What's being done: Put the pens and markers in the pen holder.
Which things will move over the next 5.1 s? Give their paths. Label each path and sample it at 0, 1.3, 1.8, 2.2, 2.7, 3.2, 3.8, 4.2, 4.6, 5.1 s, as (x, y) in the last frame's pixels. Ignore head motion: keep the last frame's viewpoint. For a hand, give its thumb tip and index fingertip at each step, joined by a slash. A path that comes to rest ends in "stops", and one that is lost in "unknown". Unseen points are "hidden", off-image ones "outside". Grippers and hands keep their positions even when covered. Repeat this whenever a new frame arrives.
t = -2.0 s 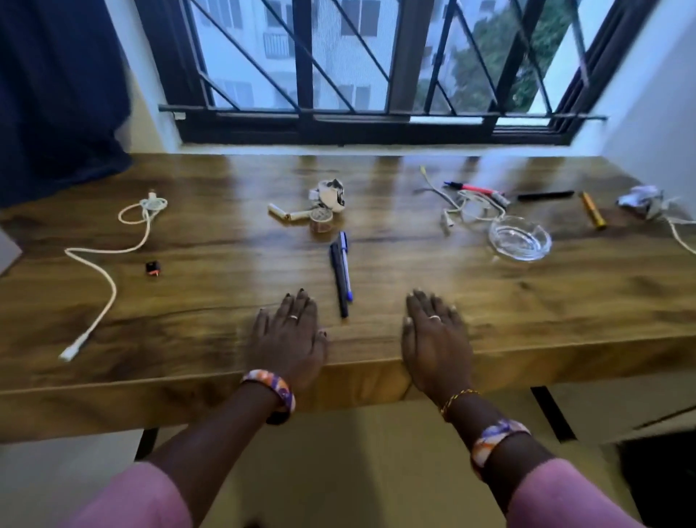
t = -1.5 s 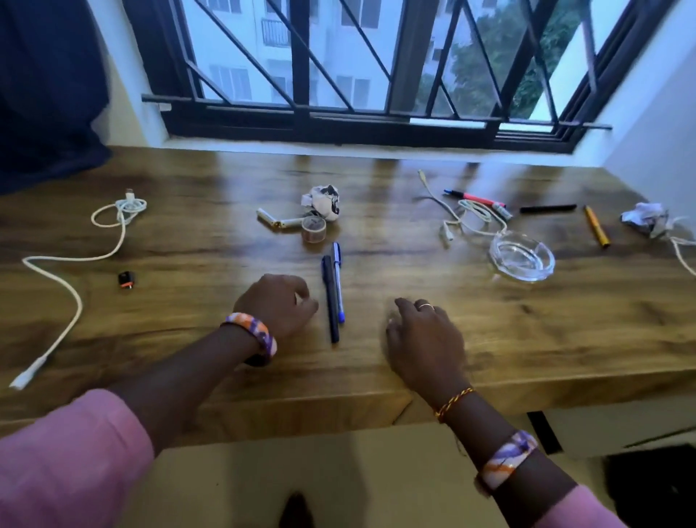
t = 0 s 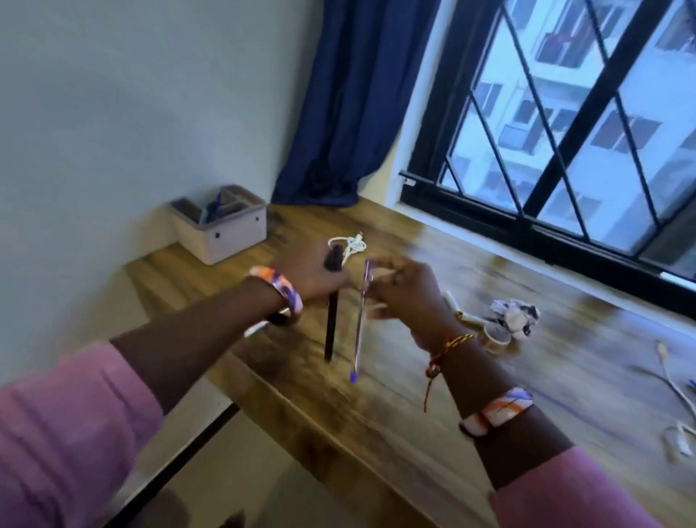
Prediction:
blue and white pen: (360, 321) (265, 191) stops
red pen: outside outside outside outside outside outside (415, 306) (201, 141) (231, 166) hidden
black marker: outside outside outside outside outside outside (543, 337) (305, 172) (251, 155) hidden
left hand: (353, 277)/(333, 285) (412, 253)/(407, 247) (621, 492)/(609, 465) outside outside outside (398, 252)/(408, 249) (179, 105)/(186, 97) (230, 143)/(236, 140) (318, 162)/(315, 163)
right hand: (367, 291)/(362, 270) (403, 274)/(402, 265) outside/(657, 507) outside outside outside (548, 297)/(549, 283) (342, 177)/(341, 162) (268, 147)/(267, 143) (318, 172)/(313, 158)

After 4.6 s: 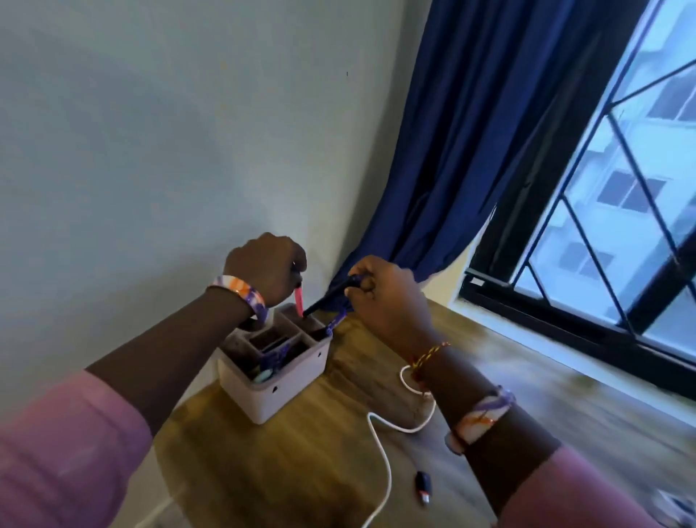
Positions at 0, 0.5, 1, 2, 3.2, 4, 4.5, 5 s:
orange pen: outside outside outside outside hidden outside (309, 299) (314, 324)
left hand: (298, 271)/(305, 264) (430, 317)/(419, 311) outside unknown
right hand: (351, 283)/(348, 275) (425, 326)/(417, 305) outside unknown

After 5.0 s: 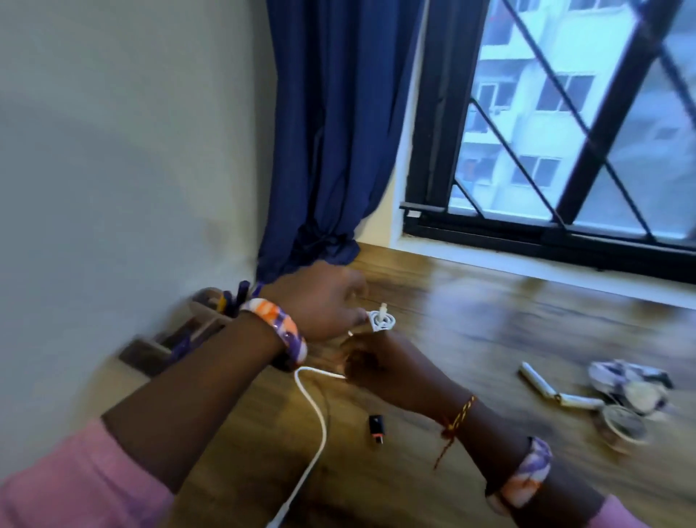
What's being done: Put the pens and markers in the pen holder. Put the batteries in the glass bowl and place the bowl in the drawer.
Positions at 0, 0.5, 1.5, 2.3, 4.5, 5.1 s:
wooden drawer: (325, 442) (325, 442) (325, 442) (325, 442) outside hidden
left hand: (372, 309)/(370, 286) (375, 405)/(380, 385) outside/(458, 501) outside outside unknown
right hand: (345, 368)/(335, 364) (384, 439)/(372, 411) outside outside outside unknown

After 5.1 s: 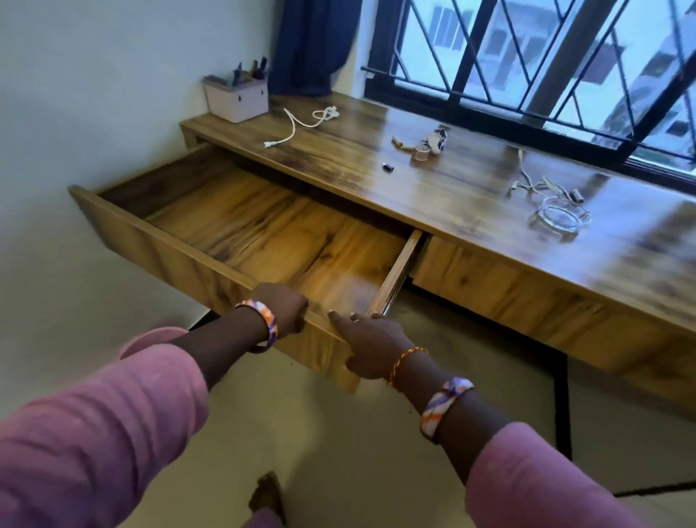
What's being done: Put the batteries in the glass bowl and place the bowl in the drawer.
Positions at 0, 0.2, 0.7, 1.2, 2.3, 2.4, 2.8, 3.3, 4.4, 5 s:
wooden drawer: (256, 245) (240, 251) (198, 288) (192, 293) (379, 175) stops
glass bowl: (562, 214) (562, 214) (562, 214) (562, 214) (562, 214) (565, 219) (490, 192) (479, 195) (474, 191) (474, 191)
grey-white battery: (576, 196) (576, 196) (576, 196) (576, 196) (576, 196) (576, 196) (576, 196) hidden (461, 188) (465, 190)
white battery: (397, 143) (397, 143) (397, 143) (397, 143) (397, 143) (397, 143) (397, 143) (397, 143) (397, 143) (418, 137)
left hand: (300, 320)/(297, 309) (277, 345)/(278, 335) (224, 403)/(227, 399) (210, 415)/(230, 403) (489, 214)/(491, 213) (497, 205)/(498, 204) (468, 177)/(467, 179) (497, 171)/(496, 165) (405, 156)/(400, 151) (402, 152)/(400, 152)
right hand: (344, 353)/(328, 300) (330, 373)/(309, 329) (283, 453)/(261, 400) (286, 479)/(263, 403) (550, 238)/(552, 208) (559, 235)/(555, 215) (503, 206)/(493, 195) (566, 202)/(559, 195) (479, 186)/(468, 183) (481, 186)/(475, 179)

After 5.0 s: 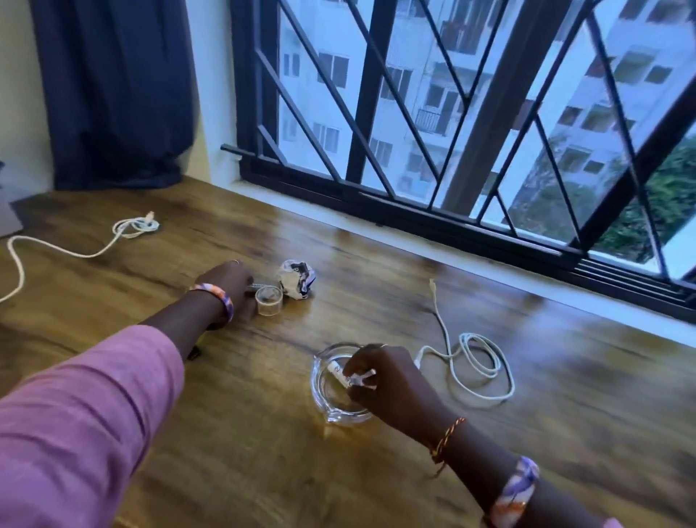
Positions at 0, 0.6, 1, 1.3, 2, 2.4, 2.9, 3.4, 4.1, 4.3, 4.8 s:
glass bowl: (346, 382) (346, 382) (346, 382) (346, 382) (346, 382) (346, 382) (346, 382) (346, 382) (318, 412) (252, 462) outside
white battery: (253, 281) (275, 293) hidden hidden hidden hidden hidden hidden hidden hidden hidden
white battery: (259, 287) (290, 300) (374, 338) (371, 371) (361, 378) (368, 377) stops
left hand: (244, 295)/(248, 289) (275, 307)/(278, 290) (320, 337)/(325, 319) (335, 374)/(344, 361) (337, 389)/(350, 390) (336, 378)/(343, 383) (350, 381)/(351, 382) (337, 341)/(319, 333) (278, 402)/(280, 411) (202, 451)/(211, 452) outside
right hand: (351, 391)/(342, 375) (331, 332)/(327, 286) (368, 341)/(372, 330) (358, 369)/(361, 360) (363, 363)/(367, 357) (393, 374)/(392, 384) (388, 379)/(390, 394) (389, 379)/(388, 392) (407, 366)/(393, 397) (392, 387)/(389, 406) outside

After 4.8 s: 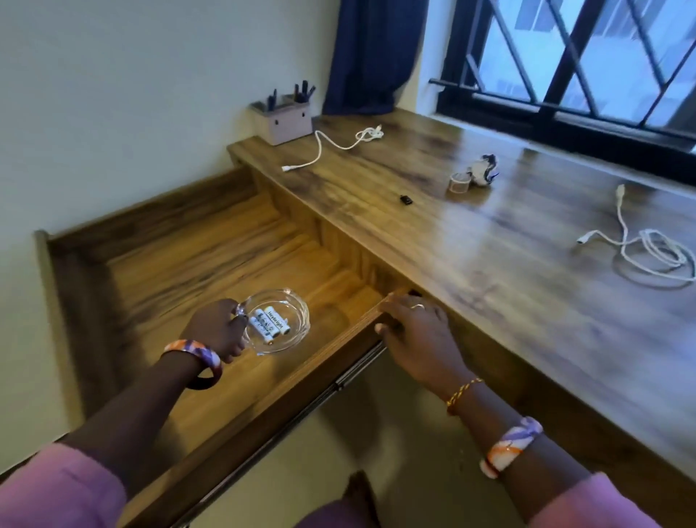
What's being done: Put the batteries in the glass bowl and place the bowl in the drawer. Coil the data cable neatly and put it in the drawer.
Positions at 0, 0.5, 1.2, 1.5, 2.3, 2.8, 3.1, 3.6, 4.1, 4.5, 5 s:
glass bowl: (273, 321) (200, 402) (201, 436) (204, 437) hidden hidden hidden hidden hidden hidden hidden
left hand: (242, 313)/(247, 320) (182, 374)/(196, 357) (193, 404)/(219, 383) (188, 409)/(216, 393) (460, 356)/(476, 339) outside outside outside outside outside outside
right hand: (378, 323)/(376, 303) (251, 373)/(247, 365) (236, 374)/(254, 392) (234, 376)/(252, 396) (506, 405)/(499, 380) outside outside outside unknown

